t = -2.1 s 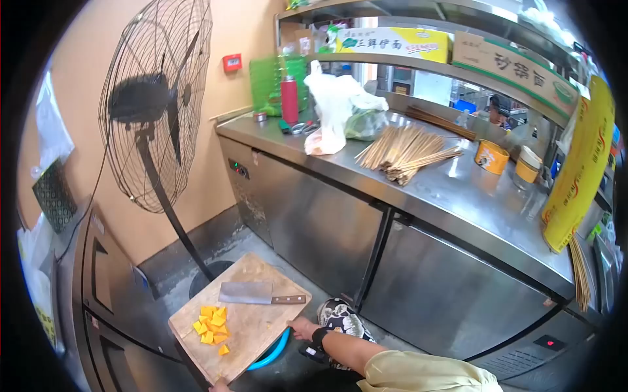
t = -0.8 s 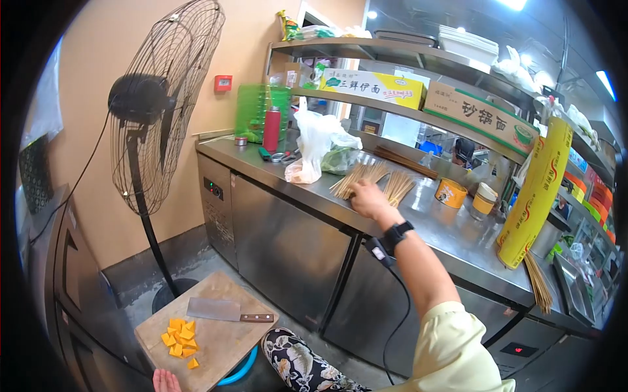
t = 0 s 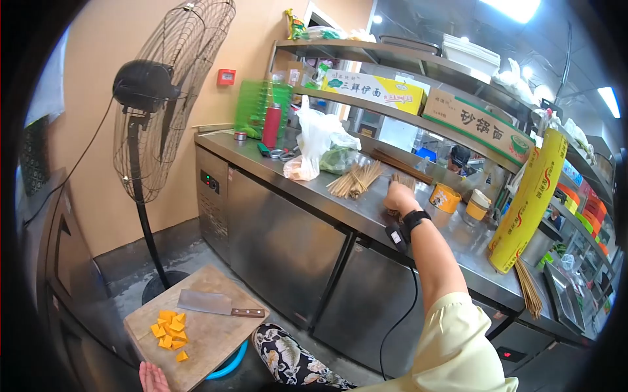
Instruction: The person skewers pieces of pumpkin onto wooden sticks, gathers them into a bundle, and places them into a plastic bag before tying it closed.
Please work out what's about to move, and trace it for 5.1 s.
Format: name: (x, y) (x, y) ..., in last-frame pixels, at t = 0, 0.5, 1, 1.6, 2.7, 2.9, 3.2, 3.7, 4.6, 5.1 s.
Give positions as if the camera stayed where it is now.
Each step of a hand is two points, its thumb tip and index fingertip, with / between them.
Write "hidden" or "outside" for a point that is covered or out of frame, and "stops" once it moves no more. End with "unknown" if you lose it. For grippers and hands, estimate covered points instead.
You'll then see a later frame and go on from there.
bundle of wooden skewers: (399, 190) (425, 195) (205, 343) (233, 386) (203, 322) (195, 321) (193, 325) (192, 321) (196, 321) (203, 323)
orange pumpkin piece: hidden hidden hidden hidden (157, 318) (156, 325) (159, 321) (161, 319) (170, 321) (184, 324)
left hand: (146, 371)/(144, 362) (143, 375)/(140, 366) (166, 381)/(162, 363) (178, 366)/(178, 359) (151, 317)/(153, 314) (149, 323)/(152, 320) (152, 320)/(156, 319) (152, 316)/(159, 314) (165, 317)/(167, 319) (181, 323)/(183, 325)
right hand: (387, 200)/(393, 196) (400, 218)/(397, 204) (260, 368)/(260, 364) (211, 387)/(211, 387) (188, 324)/(188, 323) (183, 327)/(182, 326) (183, 329)/(182, 327) (181, 327)/(181, 325) (186, 328)/(184, 325) (189, 330)/(186, 327)

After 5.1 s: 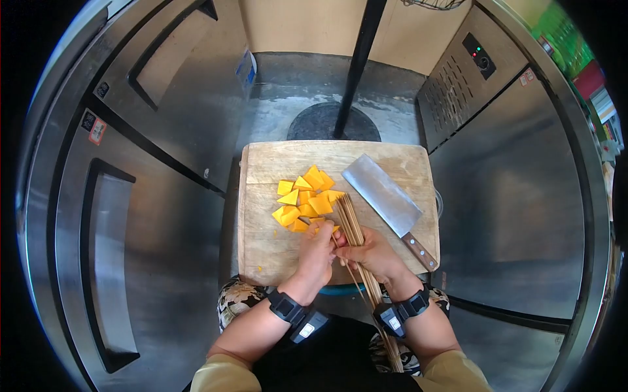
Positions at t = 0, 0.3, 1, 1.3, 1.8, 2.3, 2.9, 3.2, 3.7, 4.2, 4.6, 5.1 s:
bundle of wooden skewers: (369, 276) (381, 271) (379, 276) (366, 276) (374, 272) (372, 277) (372, 274) (371, 273) (370, 273) (368, 275) (354, 275) (360, 277)
orange pumpkin piece: (333, 229) (346, 217) (335, 224) (323, 228) (328, 223) (327, 232) (331, 225) (330, 227) (331, 225) (331, 224) (320, 228) (326, 233)
orange pumpkin piece: hidden hidden (314, 198) (301, 190) (295, 192) (283, 181) (304, 202) (306, 203) (313, 208) (313, 207) (309, 216) (313, 226)
left hand: (330, 221)/(331, 225) (313, 211)/(306, 202) (308, 204)/(312, 189) (295, 194)/(301, 184) (281, 190)/(293, 184) (278, 192)/(285, 180) (311, 206)/(312, 189) (316, 211)/(316, 190) (321, 215)/(322, 199) (294, 194)/(308, 197) (301, 204)/(307, 211) (305, 218)/(311, 218)
right hand: (336, 250)/(335, 239) (353, 237)/(358, 229) (351, 244)/(349, 234) (340, 246)/(337, 237) (344, 245)/(346, 233) (340, 256)/(342, 241) (341, 248)/(346, 236) (340, 251)/(345, 240) (340, 252)/(344, 241) (336, 254)/(337, 242) (324, 261)/(326, 249) (330, 266)/(332, 255)

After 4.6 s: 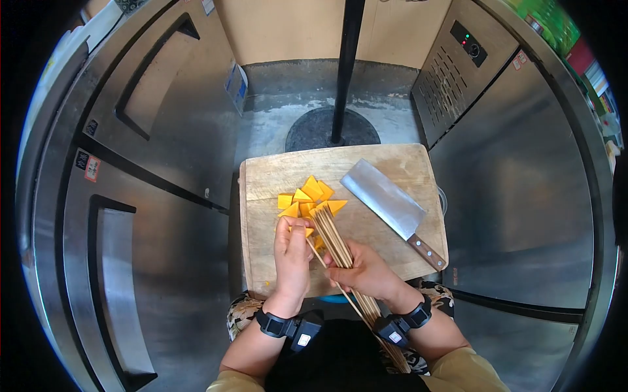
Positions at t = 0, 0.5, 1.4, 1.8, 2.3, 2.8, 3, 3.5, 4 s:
bundle of wooden skewers: (357, 286) (363, 288) (388, 285) (386, 276) (383, 297) (378, 283) stops
orange pumpkin piece: (306, 231) (311, 241) (353, 237) (361, 241) (341, 240) (337, 245) (339, 244) (341, 245) (338, 249)
orange pumpkin piece: hidden hidden hidden (329, 218) (312, 217) (315, 214) (319, 215) (322, 216) (327, 229)
left hand: (297, 221)/(304, 226) (303, 234)/(309, 233) (321, 229)/(320, 212) (327, 226)/(324, 204) (302, 214)/(300, 199) (320, 217)/(322, 204) (325, 222)/(325, 206) (328, 224)/(329, 205) (327, 236)/(339, 217)
right hand: (326, 274)/(327, 262) (332, 279)/(333, 268) (366, 253)/(363, 234) (368, 259)/(366, 236) (357, 256)/(355, 231) (351, 260)/(353, 247) (350, 259)/(354, 246) (351, 266)/(355, 253) (350, 268)/(355, 256)

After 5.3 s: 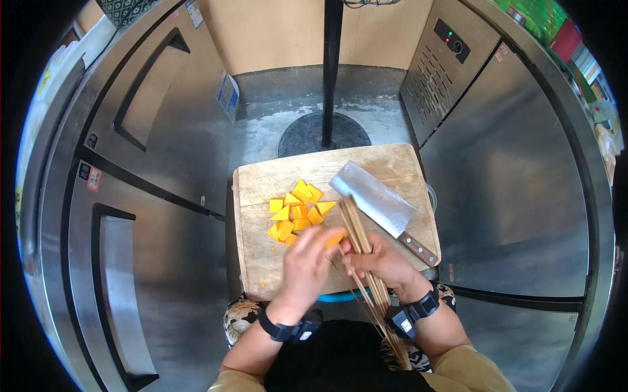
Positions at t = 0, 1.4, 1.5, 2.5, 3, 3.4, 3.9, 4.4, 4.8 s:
orange pumpkin piece: (335, 239) (339, 240) (337, 241) (329, 246) (322, 251) (322, 252) hidden hidden hidden
orange pumpkin piece: hidden hidden hidden (299, 214) (302, 223) (309, 231) (320, 249) (343, 239) (334, 244)
left hand: (335, 247)/(339, 231) (317, 238)/(318, 227) (316, 235)/(314, 225) (288, 208)/(300, 205) (294, 208)/(303, 210) (307, 220)/(307, 222) (332, 243)/(327, 233) (280, 224)/(273, 216) (291, 222)/(284, 214)
right hand: (346, 259)/(348, 249) (351, 250)/(351, 235) (350, 251)/(348, 239) (338, 259)/(338, 245) (330, 265)/(336, 254) (331, 268)/(336, 257) (333, 268)/(338, 256) (353, 250)/(352, 225) (349, 255)/(346, 239)

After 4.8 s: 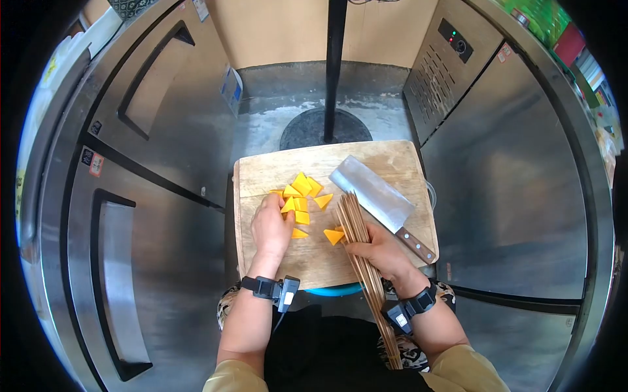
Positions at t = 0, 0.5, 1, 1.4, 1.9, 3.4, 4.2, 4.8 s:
bundle of wooden skewers: (369, 274) (369, 275) (364, 273) (357, 272) (354, 271) (361, 272) (357, 272) (354, 275)
orange pumpkin piece: (333, 236) (330, 239) (325, 239) (315, 241) (316, 244) hidden hidden hidden
orange pumpkin piece: hidden (286, 213) (291, 208) (297, 211) (307, 216) (312, 247) stops
left hand: (290, 214)/(283, 205) (286, 219)/(285, 203) (284, 195)/(289, 193) (282, 194)/(303, 202) (298, 204)/(303, 211) (290, 202)/(291, 197) (282, 196)/(298, 196) (296, 201)/(297, 202)
right hand: (347, 248)/(344, 231) (342, 249)/(347, 239) (336, 248)/(341, 238) (328, 252)/(332, 246) (326, 256)/(331, 247) (337, 247)/(334, 237) (329, 247)/(328, 247) (322, 249)/(324, 249)

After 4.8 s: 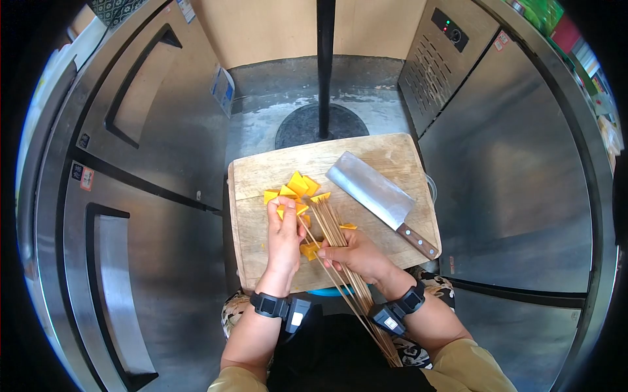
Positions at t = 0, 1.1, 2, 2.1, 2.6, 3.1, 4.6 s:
bundle of wooden skewers: (353, 276) (362, 272) (350, 268) (358, 273) (355, 273) (351, 274) (371, 269)
orange pumpkin piece: (297, 210) (320, 231) stops
orange pumpkin piece: (297, 182) (301, 192) (296, 195) (286, 189) (293, 201) (296, 209) (336, 230)
left hand: (290, 202)/(291, 204) (301, 207)/(297, 181) (297, 203)/(296, 187) (285, 195)/(280, 183) (282, 196)/(290, 190) (280, 197)/(287, 194) (285, 240)/(284, 229)
right hand: (319, 252)/(321, 251) (338, 244)/(334, 236) (333, 249)/(333, 244) (335, 248)/(335, 245) (328, 245)/(326, 243) (322, 248)/(322, 246) (353, 234)/(349, 225)

